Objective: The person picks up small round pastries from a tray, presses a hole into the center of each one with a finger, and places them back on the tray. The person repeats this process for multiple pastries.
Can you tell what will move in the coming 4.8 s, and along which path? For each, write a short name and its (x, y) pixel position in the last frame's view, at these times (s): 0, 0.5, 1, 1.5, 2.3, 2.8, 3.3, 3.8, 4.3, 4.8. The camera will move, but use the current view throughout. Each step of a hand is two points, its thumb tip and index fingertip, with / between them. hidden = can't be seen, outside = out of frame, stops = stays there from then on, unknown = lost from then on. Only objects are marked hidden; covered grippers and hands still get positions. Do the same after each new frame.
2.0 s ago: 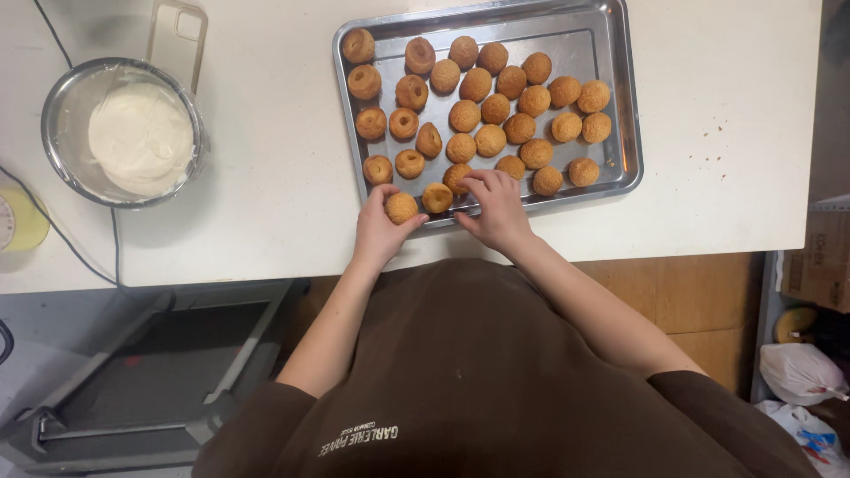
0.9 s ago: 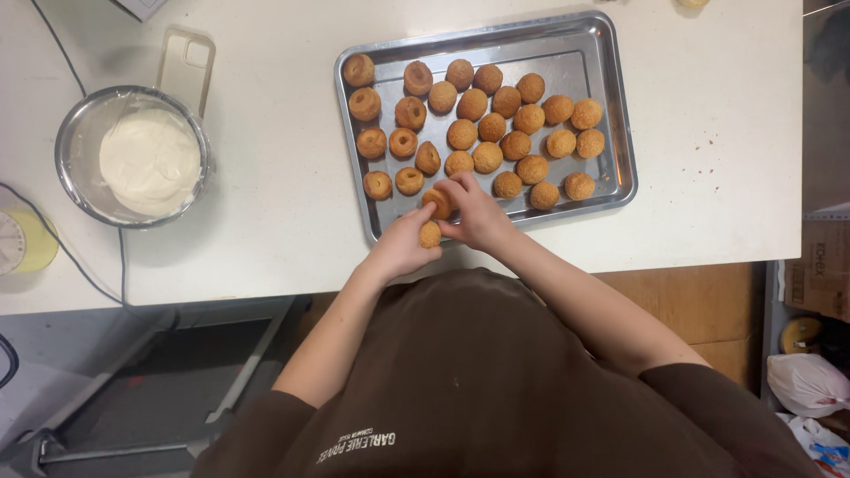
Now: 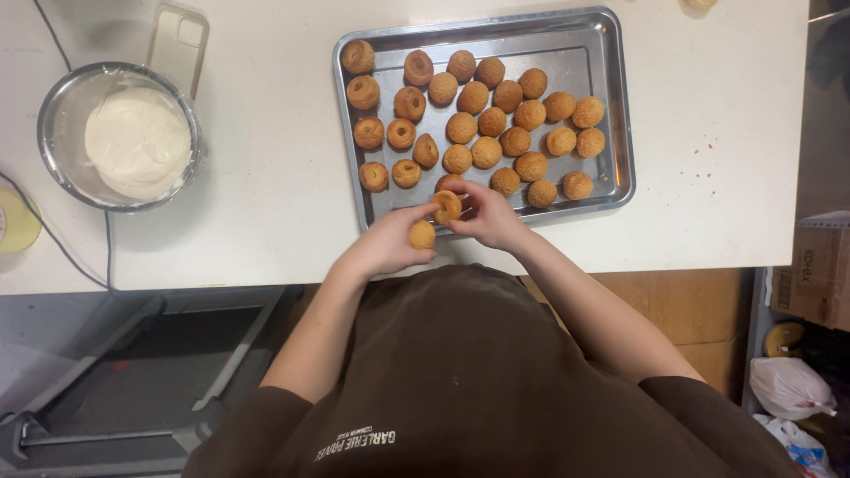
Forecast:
round golden pastry: (421, 235) (380, 210) (473, 214) (486, 225) (501, 238) (518, 240) (608, 245) (754, 306) (709, 281) (646, 187)
round golden pastry: (446, 206) (416, 198) stops
left hand: (431, 255)/(436, 206) (402, 222)/(376, 184) (472, 245)/(465, 213) (483, 261)/(481, 232) (482, 267)/(486, 244) (509, 272)/(515, 245) (597, 251)/(602, 229) (776, 303)/(786, 291) (689, 275)/(677, 273) (619, 197)/(620, 185)
right hand: (448, 226)/(444, 190) (428, 206)/(423, 178) (478, 238)/(469, 184) (491, 253)/(486, 197) (498, 268)/(505, 212) (530, 258)/(520, 210) (622, 265)/(615, 217) (770, 332)/(761, 281) (714, 304)/(712, 258) (667, 196)/(650, 170)

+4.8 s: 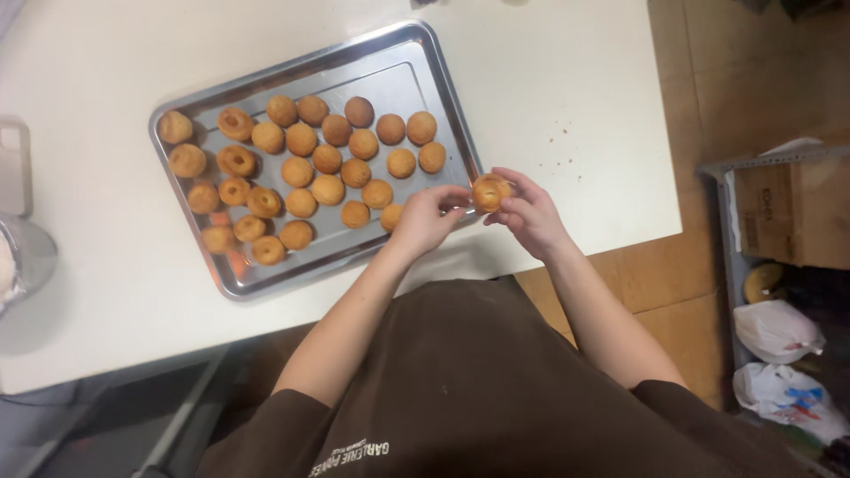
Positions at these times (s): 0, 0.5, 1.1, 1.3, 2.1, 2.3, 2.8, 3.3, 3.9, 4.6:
round golden pastry: (490, 193) (483, 176) (490, 171) (489, 174) (481, 189) (480, 188) (481, 186) (483, 192) (499, 178) (509, 177)
left hand: (465, 208)/(467, 194) (464, 182)/(462, 179) (470, 180)/(467, 181) (471, 181)/(467, 182) (467, 180)/(467, 175) (466, 180)/(467, 174) (465, 178)/(465, 171) (470, 183)/(471, 175) (460, 183)/(472, 169) (494, 205)/(494, 173)
right hand: (506, 200)/(494, 173) (493, 188)/(488, 160) (490, 190)/(489, 157) (492, 191)/(490, 157) (483, 203)/(480, 177) (482, 200)/(478, 176) (484, 197)/(479, 176) (484, 203)/(478, 183) (508, 184)/(496, 162) (531, 180)/(500, 160)

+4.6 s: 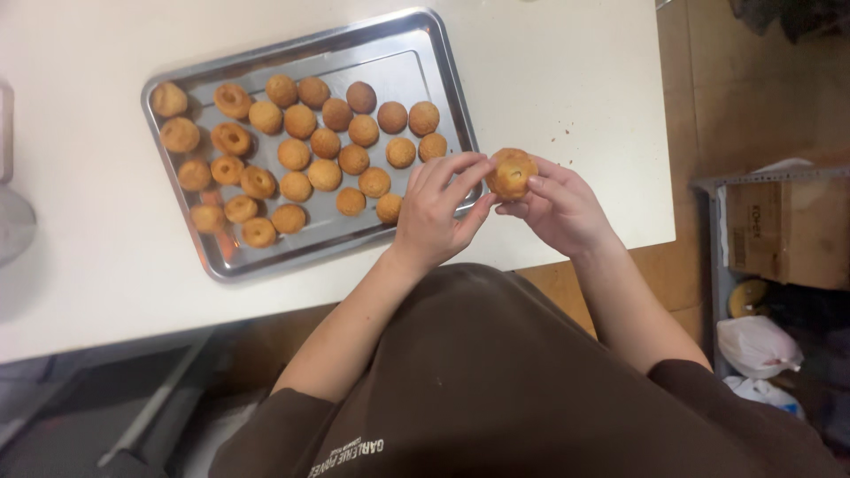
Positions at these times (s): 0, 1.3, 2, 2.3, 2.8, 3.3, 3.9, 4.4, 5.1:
round golden pastry: (511, 174) (479, 210) (321, 247) (237, 256) (228, 260) stops
round golden pastry: (288, 218) (288, 218) (288, 218) (292, 224) (301, 226) (315, 227) (317, 236) stops
left hand: (494, 201)/(496, 168) (499, 240)/(479, 224) (327, 275)/(312, 253) (257, 270)/(223, 239) (279, 262)/(260, 232) (313, 262)/(301, 233) (321, 267)/(309, 243) (330, 273)/(315, 251) (329, 270)/(316, 248)
right hand: (533, 178)/(502, 157) (501, 197)/(467, 192) (354, 238)/(347, 238) (310, 245)/(302, 212) (322, 206)/(296, 215) (357, 206)/(331, 203) (351, 220)/(334, 221) (352, 226)/(336, 218) (355, 225)/(339, 217)

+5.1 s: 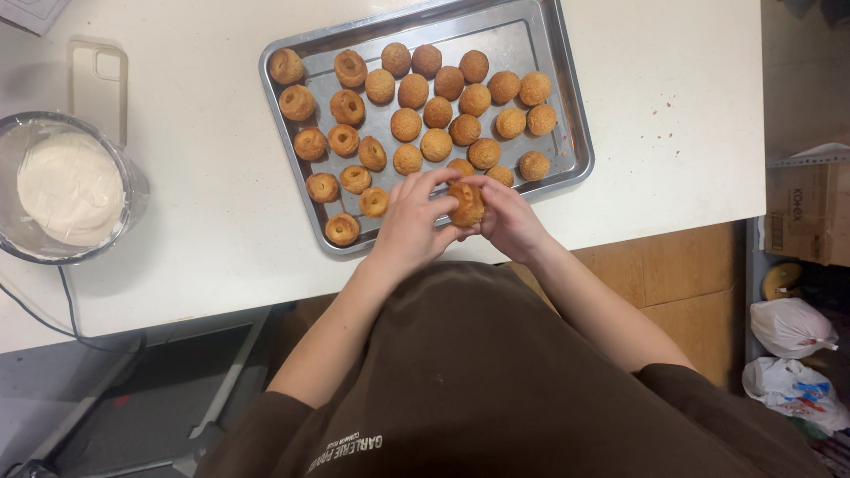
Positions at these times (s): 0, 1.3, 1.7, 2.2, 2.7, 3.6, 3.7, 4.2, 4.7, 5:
round golden pastry: (465, 203) (404, 204) stops
round golden pastry: (460, 169) (460, 169) (477, 194) (480, 200) (487, 201) (467, 205) (467, 206) (483, 203) (486, 191) (490, 184)
left hand: (470, 233)/(457, 211) (420, 212)/(409, 174) (472, 228)/(468, 187) (483, 232)/(476, 206) (484, 234)/(478, 207) (470, 233)/(463, 211) (470, 232)/(465, 210) (466, 204)/(467, 188) stops
right hand: (487, 191)/(463, 184) (453, 183)/(455, 158) (499, 175)/(467, 182) (496, 185)/(472, 183) (506, 189)/(478, 180) (484, 194)/(463, 195) (480, 198)/(466, 193) (500, 205)/(477, 183) (509, 180)/(483, 173) (513, 179)/(490, 168)

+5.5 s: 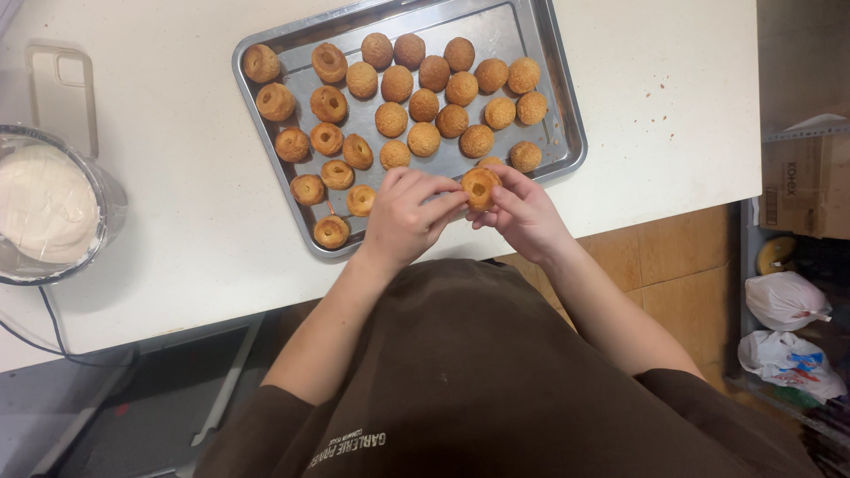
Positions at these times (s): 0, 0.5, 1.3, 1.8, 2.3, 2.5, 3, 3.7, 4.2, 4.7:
round golden pastry: (481, 189) (482, 185) (549, 178) (626, 149) (632, 137) (631, 141) (633, 128) (499, 182) (430, 179) (430, 179)
left hand: (463, 208)/(463, 196) (464, 199)/(462, 193) (528, 187)/(532, 179) (576, 148)/(591, 131) (606, 153)/(611, 146) (608, 155)/(609, 148) (563, 160)/(574, 141) (446, 194)/(437, 178) (399, 181)/(384, 155) (402, 173)/(389, 138)
right hand: (497, 188)/(482, 169) (501, 178)/(477, 174) (568, 170)/(535, 173) (652, 139)/(611, 140) (633, 134)/(606, 127) (628, 137)/(605, 130) (660, 111)/(613, 121) (505, 178)/(494, 166) (443, 177)/(436, 157) (473, 194)/(469, 187)

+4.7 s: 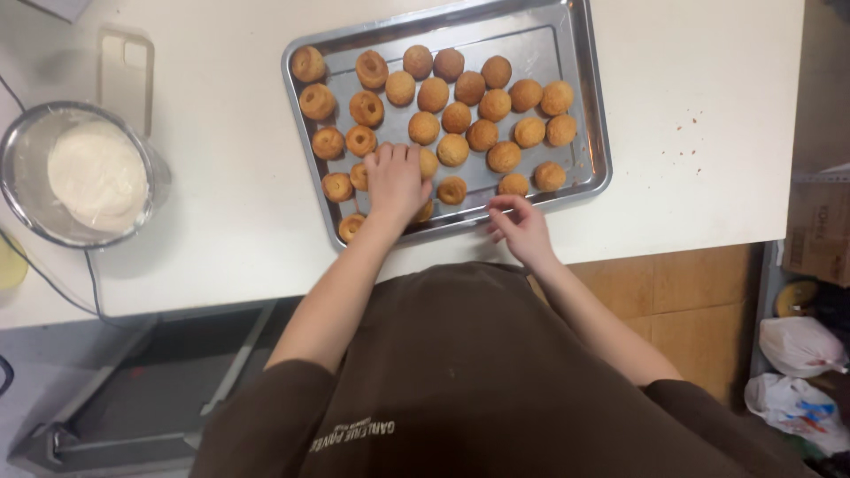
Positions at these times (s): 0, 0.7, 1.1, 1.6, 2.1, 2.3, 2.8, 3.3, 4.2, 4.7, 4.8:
round golden pastry: (513, 187) (480, 200) (486, 208) (492, 203) (504, 207) (509, 213) (595, 243) (800, 346) outside outside outside
left hand: (427, 185)/(419, 151) (481, 237)/(474, 199) (492, 246)/(482, 207) (496, 244)/(487, 212) (508, 247)/(490, 219) (520, 250)/(499, 226) (596, 278)/(594, 247) (800, 348)/(803, 339) outside outside outside
right hand: (493, 212)/(490, 204) (480, 230)/(485, 171) (490, 236)/(491, 178) (503, 221)/(492, 181) (526, 206)/(497, 191) (527, 224)/(511, 188) (611, 252)/(590, 222) (780, 357)/(839, 338) outside outside outside

